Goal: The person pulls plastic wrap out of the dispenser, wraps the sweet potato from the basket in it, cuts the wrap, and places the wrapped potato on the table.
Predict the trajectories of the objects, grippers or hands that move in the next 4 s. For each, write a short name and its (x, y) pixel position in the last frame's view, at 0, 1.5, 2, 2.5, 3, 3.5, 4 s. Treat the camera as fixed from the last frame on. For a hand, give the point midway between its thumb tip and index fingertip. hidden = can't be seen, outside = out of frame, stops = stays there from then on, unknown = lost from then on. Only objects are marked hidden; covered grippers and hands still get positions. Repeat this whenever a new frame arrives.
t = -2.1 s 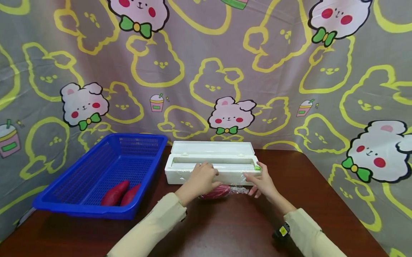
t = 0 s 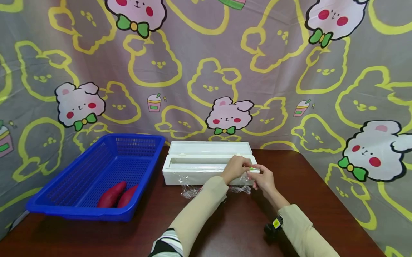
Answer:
green slide cutter: (251, 168) (247, 168) (247, 170) (245, 170) (245, 171) (244, 169) (241, 169)
clear plastic wrap sheet: (203, 184) (214, 183) stops
left hand: (251, 168) (248, 170) (246, 170) stops

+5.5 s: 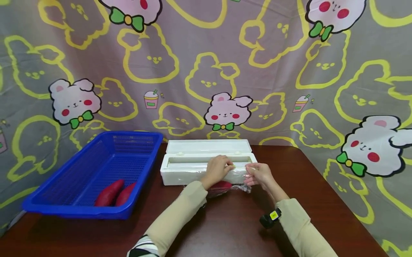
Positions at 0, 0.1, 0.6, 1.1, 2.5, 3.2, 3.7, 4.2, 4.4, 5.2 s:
red sweet potato: (219, 186) (219, 186) (219, 186) (219, 186) (219, 186) (219, 186) (219, 186) (219, 186) (219, 186) (227, 189)
white plastic wrap dispenser: (209, 163) (214, 161) (219, 160) stops
green slide cutter: (230, 166) (227, 165) (209, 164) (192, 164) (175, 162) stops
clear plastic wrap sheet: (222, 180) (221, 179) (223, 177) (223, 178) (224, 179) (225, 180) (225, 181) (225, 181) (226, 182) (231, 193)
left hand: (233, 167) (223, 165) (196, 162) (191, 162) (174, 160) (184, 167) (187, 183) (184, 173) (196, 163) (216, 186)
right hand: (248, 167) (249, 167) (253, 167) (254, 167) (256, 167) (259, 172) (255, 184) (258, 182) (255, 182) (241, 188)

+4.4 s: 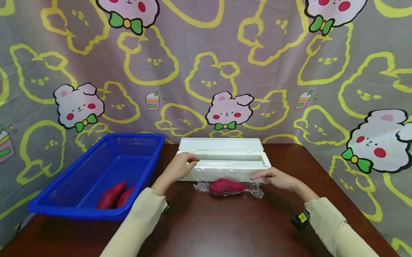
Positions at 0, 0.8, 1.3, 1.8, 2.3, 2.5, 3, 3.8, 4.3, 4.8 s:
red sweet potato: (227, 187) (228, 189) (228, 190) (226, 199) (228, 217) (228, 216) (227, 210) (226, 202) (225, 192) (223, 193)
clear plastic wrap sheet: (228, 181) (233, 192) (230, 192) (228, 200) (229, 218) (229, 217) (227, 211) (226, 203) (225, 195) (224, 195)
left hand: (197, 163) (218, 185) (216, 196) (213, 204) (213, 222) (213, 221) (212, 219) (218, 204) (219, 194) (218, 194)
right hand: (258, 181) (243, 188) (237, 196) (239, 206) (247, 224) (245, 223) (241, 216) (233, 202) (232, 196) (231, 195)

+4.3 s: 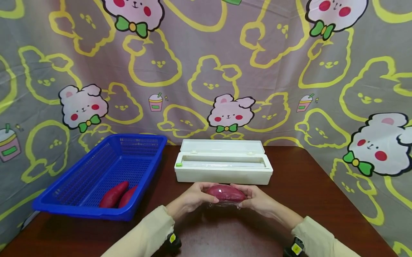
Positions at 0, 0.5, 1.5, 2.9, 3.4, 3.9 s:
red sweet potato: (226, 193) (224, 193) (262, 158) (286, 176) stops
clear plastic wrap sheet: (226, 196) (225, 196) (264, 160) (287, 178) (287, 179) (287, 183)
left hand: (220, 195) (219, 195) (219, 195) (220, 201) (219, 201) (203, 170)
right hand: (233, 197) (233, 196) (272, 162) (295, 185) (293, 182) (279, 167)

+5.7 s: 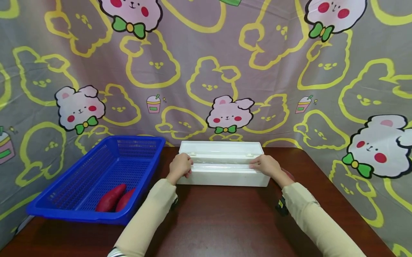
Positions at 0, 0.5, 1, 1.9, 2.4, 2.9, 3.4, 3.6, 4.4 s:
clear plastic wrap sheet: (221, 165) (221, 163) (222, 160) (221, 159) (221, 158) (220, 156) (219, 154) stops
left hand: (191, 165) (193, 160) (193, 158) (191, 155) (190, 154) (188, 152) (187, 149) (187, 149) (185, 143)
right hand: (250, 166) (248, 166) (254, 159) (252, 155) (252, 152) (252, 150) (252, 146) (252, 146) (253, 141)

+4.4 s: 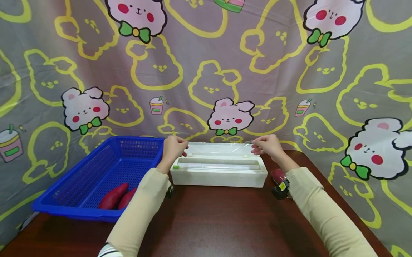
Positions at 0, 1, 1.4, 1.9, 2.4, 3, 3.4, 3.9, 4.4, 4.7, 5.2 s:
clear plastic wrap sheet: (220, 153) (219, 148) (219, 146) (220, 143) (219, 141) (219, 140) (217, 139) (217, 137) (216, 136) stops
left hand: (187, 144) (187, 136) (187, 132) (186, 127) (185, 122) (184, 118) (181, 116) (180, 114) (179, 111) (181, 109) (180, 105)
right hand: (253, 142) (256, 136) (256, 133) (257, 129) (258, 125) (257, 119) (255, 117) (253, 114) (251, 112) (250, 110) (253, 105)

